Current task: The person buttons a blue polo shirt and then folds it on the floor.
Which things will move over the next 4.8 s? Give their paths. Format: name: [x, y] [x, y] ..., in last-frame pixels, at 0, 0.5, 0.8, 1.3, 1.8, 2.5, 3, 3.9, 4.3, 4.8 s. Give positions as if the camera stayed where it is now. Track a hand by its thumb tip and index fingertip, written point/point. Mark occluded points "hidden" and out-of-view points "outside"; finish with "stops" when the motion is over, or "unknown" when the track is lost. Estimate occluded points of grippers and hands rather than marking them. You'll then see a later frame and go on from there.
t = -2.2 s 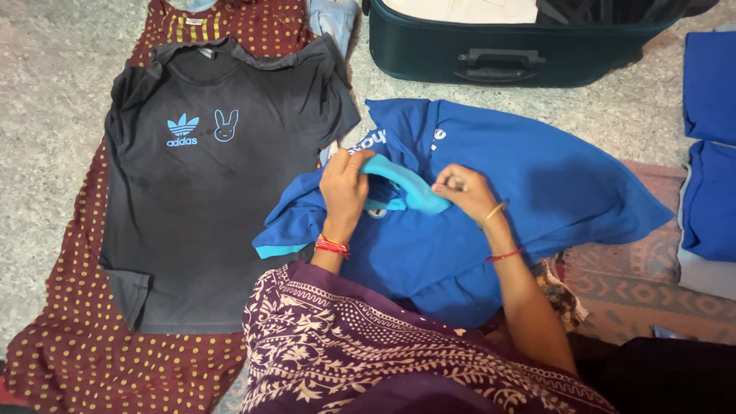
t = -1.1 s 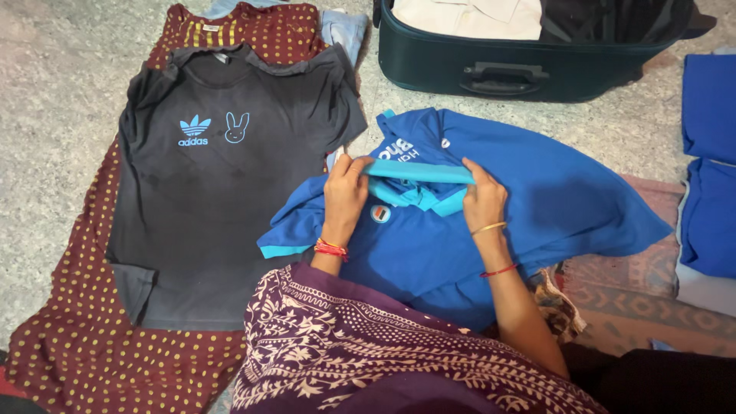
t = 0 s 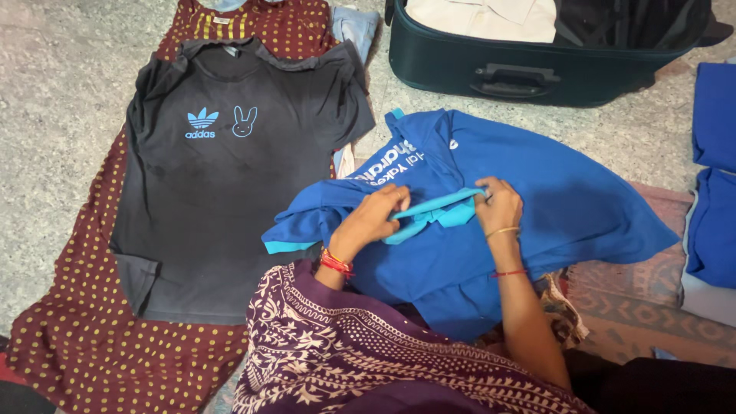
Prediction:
blue polo shirt with turquoise collar: [489, 219] [486, 223] [491, 223] [483, 221] [489, 224] [471, 229] [439, 182] [450, 179] stops
left hand: [395, 222]/[402, 207] [367, 197]/[363, 176] [368, 224]/[375, 192] [356, 182]/[355, 178] [353, 210]/[354, 175] [276, 186]/[275, 182] [280, 159]/[252, 140] [280, 163]/[250, 173] [264, 155]/[262, 144] [253, 151]/[246, 154]
right hand: [478, 194]/[480, 183] [467, 204]/[472, 172] [427, 157]/[442, 133] [484, 145]/[496, 138] [470, 187]/[466, 174] [496, 160]/[496, 132] [371, 93]/[367, 78] [509, 188]/[526, 165] [458, 315]/[436, 285] [455, 285]/[446, 289]

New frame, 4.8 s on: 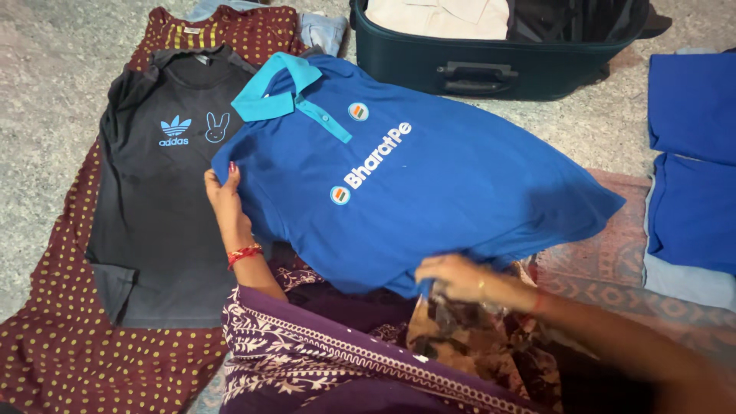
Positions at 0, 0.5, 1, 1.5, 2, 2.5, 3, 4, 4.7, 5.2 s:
blue polo shirt with turquoise collar: [420, 182] [423, 187] [442, 226] [439, 211] [435, 205] [443, 201] [440, 199] [454, 200] [459, 216] [458, 213]
left hand: [234, 164]/[227, 167] [212, 195]/[205, 184] [250, 184]/[217, 171] [271, 164]/[245, 157] [272, 167]/[257, 160] [270, 180]/[254, 171] [280, 179]/[256, 164] [317, 176]/[323, 154] [372, 186]/[361, 156] [368, 172]/[369, 152]
right hand: [433, 287]/[425, 291] [596, 274]/[564, 266] [505, 256]/[499, 253] [550, 155]/[570, 137] [574, 170]/[587, 162] [609, 151]/[621, 143] [357, 105]/[353, 87] [348, 208]/[343, 182] [363, 215]/[359, 204] [361, 209]/[353, 192]

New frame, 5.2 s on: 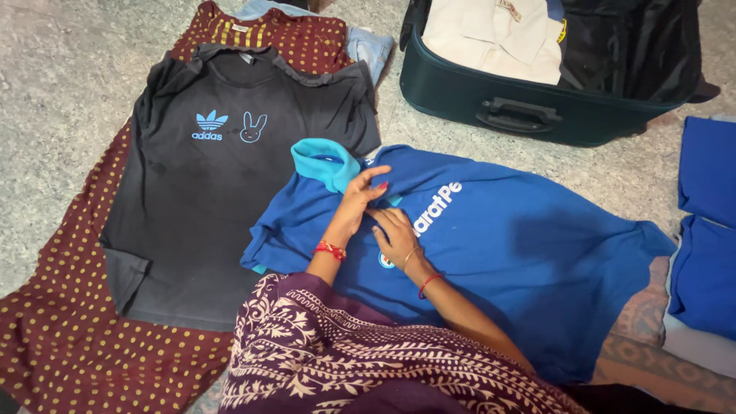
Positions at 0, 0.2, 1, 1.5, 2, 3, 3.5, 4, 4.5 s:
blue polo shirt with turquoise collar: [474, 247] [474, 247] [472, 260] [474, 258] [473, 261] [465, 263] stops
left hand: [386, 190]/[390, 169] [394, 207]/[410, 185] [400, 244]/[419, 242] [387, 229]/[411, 224] [380, 229]/[388, 226] [365, 210]/[367, 202] [358, 207]/[363, 199] [347, 209]/[357, 199] [350, 177]/[345, 172]
right hand: [376, 229]/[370, 210] [394, 219]/[390, 213] [418, 179]/[429, 178] [493, 159]/[507, 152] [508, 226]/[518, 225] [452, 237]/[468, 211] [476, 235]/[478, 226] [457, 278]/[457, 254] [532, 212]/[543, 205]

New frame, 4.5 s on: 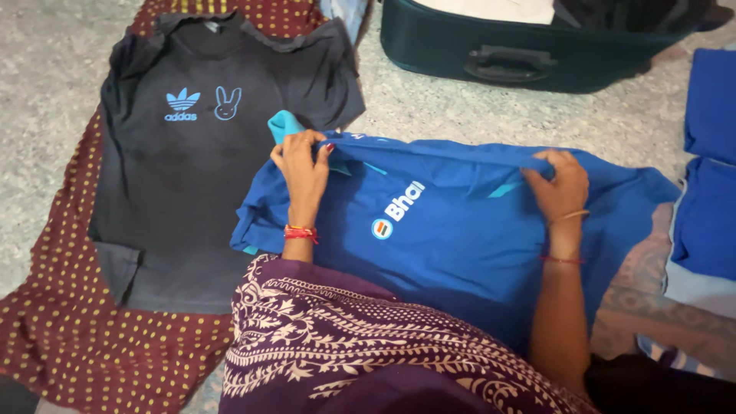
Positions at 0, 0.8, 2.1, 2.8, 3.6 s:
blue polo shirt with turquoise collar: [454, 230] [459, 232] [442, 213] [447, 213] [454, 216]
left hand: [329, 147]/[323, 142] [354, 180]/[358, 167] [302, 146]/[306, 133] [328, 150]/[322, 145] [307, 131]/[303, 133]
right hand: [525, 168]/[536, 161] [522, 173]/[523, 158] [442, 275]/[429, 265] [501, 64]/[514, 16] [608, 220]/[635, 228]

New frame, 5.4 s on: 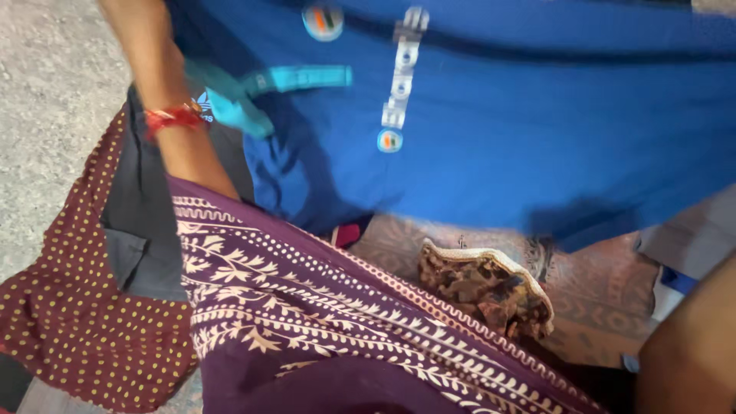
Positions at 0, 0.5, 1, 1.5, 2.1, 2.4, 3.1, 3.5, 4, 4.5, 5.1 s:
blue polo shirt with turquoise collar: [483, 115] [456, 114] [449, 180] [447, 199] [462, 209] [456, 206] [455, 206] [456, 206] [456, 209] stops
left hand: outside [209, 118]/[195, 114] [300, 197]/[298, 193] [289, 241]/[276, 238] [347, 188]/[330, 170] [345, 186]/[327, 173] [337, 202]/[319, 189] [317, 219]/[307, 209] [315, 219]/[306, 211] [335, 223]/[317, 204] [311, 252]/[299, 243]

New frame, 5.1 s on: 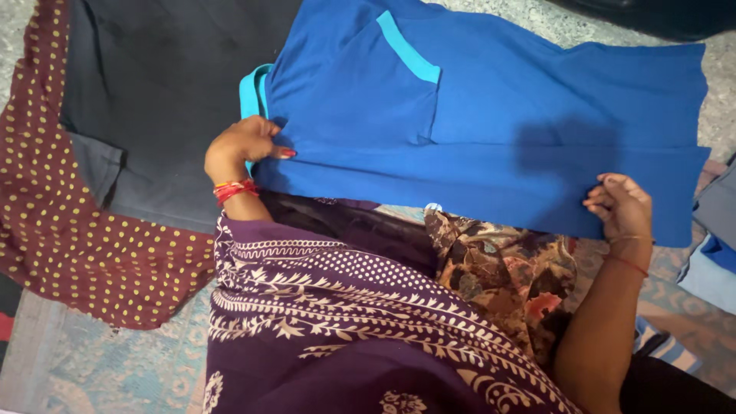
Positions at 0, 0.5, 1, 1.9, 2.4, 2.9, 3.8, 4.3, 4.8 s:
left hand: [293, 153]/[278, 140] [303, 144]/[288, 133] [361, 92]/[349, 87] [421, 215]/[455, 143] [454, 193]/[476, 142] [440, 155]/[448, 117] [357, 87]/[336, 63] [343, 85]/[334, 74] [347, 97]/[355, 72]
right hand: [609, 178]/[601, 178] [635, 183]/[635, 181] [622, 171]/[651, 165] [619, 172]/[671, 148] [643, 181]/[687, 160] [652, 183]/[688, 158] [652, 182]/[686, 158] [656, 181]/[688, 157] [545, 122]/[576, 94]

